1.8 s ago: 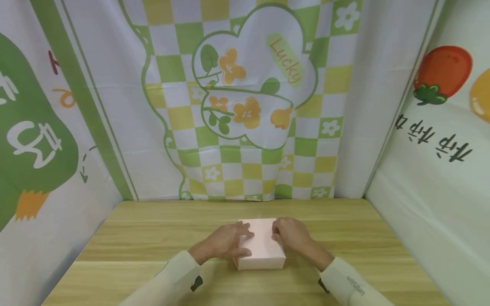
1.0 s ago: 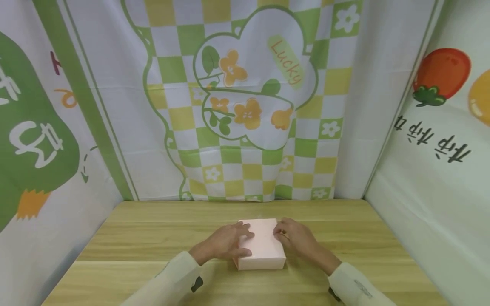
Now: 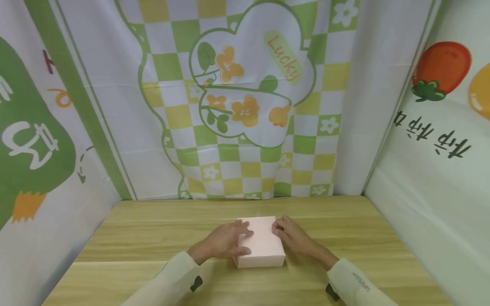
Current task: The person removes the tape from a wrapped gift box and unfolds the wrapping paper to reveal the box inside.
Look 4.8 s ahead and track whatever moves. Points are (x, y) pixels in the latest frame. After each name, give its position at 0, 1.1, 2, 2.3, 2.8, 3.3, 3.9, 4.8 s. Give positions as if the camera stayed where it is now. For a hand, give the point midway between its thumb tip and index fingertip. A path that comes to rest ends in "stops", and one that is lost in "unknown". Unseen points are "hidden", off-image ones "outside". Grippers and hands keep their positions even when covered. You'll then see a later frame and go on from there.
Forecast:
left hand: (254, 241) (253, 241) (253, 241) (253, 241) (253, 241) (253, 241) (248, 239) (245, 254)
right hand: (278, 231) (278, 231) (280, 231) (282, 230) (284, 230) (289, 225) (280, 239) (285, 253)

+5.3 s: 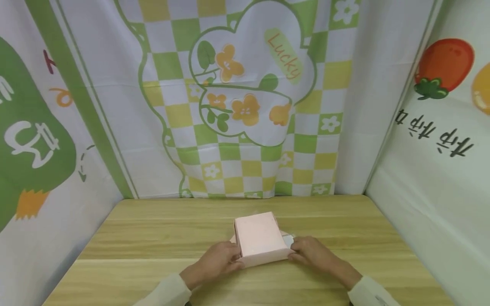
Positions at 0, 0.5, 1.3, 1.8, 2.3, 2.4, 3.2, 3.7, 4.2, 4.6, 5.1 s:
pink wrapping paper: (260, 240) (260, 241) (260, 242) (260, 237) (262, 246) (263, 248) (266, 268) stops
left hand: (243, 262) (248, 255) (248, 256) (241, 249) (241, 264) (239, 266) (244, 274) (245, 262) (242, 249) (243, 245) (245, 241)
right hand: (295, 258) (284, 249) (286, 247) (289, 242) (303, 252) (299, 245) (291, 262) (287, 254) (285, 242) (284, 240) (283, 239)

